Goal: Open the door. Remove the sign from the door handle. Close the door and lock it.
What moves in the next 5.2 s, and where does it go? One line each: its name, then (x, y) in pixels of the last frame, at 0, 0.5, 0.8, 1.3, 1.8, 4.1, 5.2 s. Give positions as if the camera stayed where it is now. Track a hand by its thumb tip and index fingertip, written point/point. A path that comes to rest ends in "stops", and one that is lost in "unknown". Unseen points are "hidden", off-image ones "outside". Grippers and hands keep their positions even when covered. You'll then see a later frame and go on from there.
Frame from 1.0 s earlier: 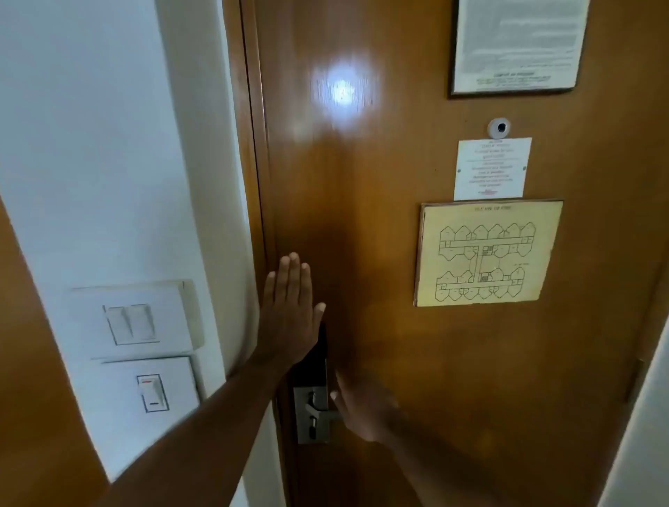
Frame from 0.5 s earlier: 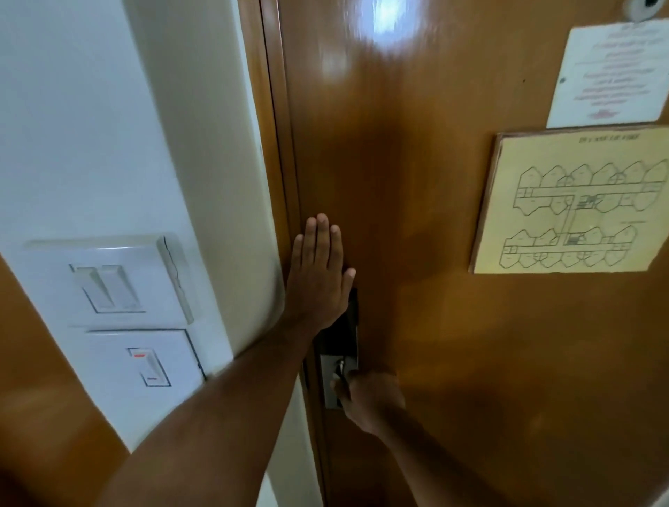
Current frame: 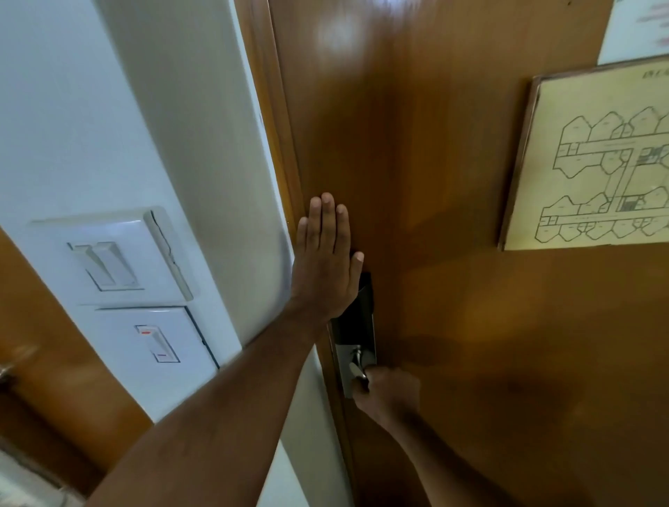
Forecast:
brown wooden door: (502, 235) (525, 293) (563, 394) outside hidden outside (611, 342)
left hand: (359, 248)/(337, 204) (360, 302)/(333, 250) (412, 486)/(356, 424) unknown
right hand: (356, 376)/(368, 390) (362, 464)/(388, 485) outside outside unknown

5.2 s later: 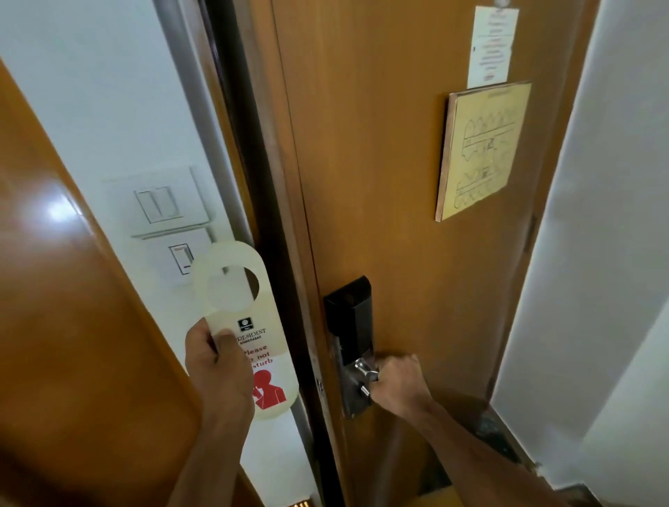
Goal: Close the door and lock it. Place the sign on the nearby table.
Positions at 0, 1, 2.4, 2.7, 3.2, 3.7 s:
brown wooden door: (423, 230) (396, 210) (391, 206) stops
do-not-disturb hanger sign: (248, 332) (226, 289) (232, 285) (278, 267) (506, 325) outside
left hand: (224, 325)/(219, 316) (210, 285)/(212, 276) (215, 285)/(215, 274) (262, 274)/(261, 263) (458, 326)/(430, 284) outside/(648, 470)
right hand: (369, 376)/(382, 389) (309, 307)/(313, 309) (309, 295)/(308, 282) (339, 292)/(322, 301) (568, 365)/(571, 356) outside

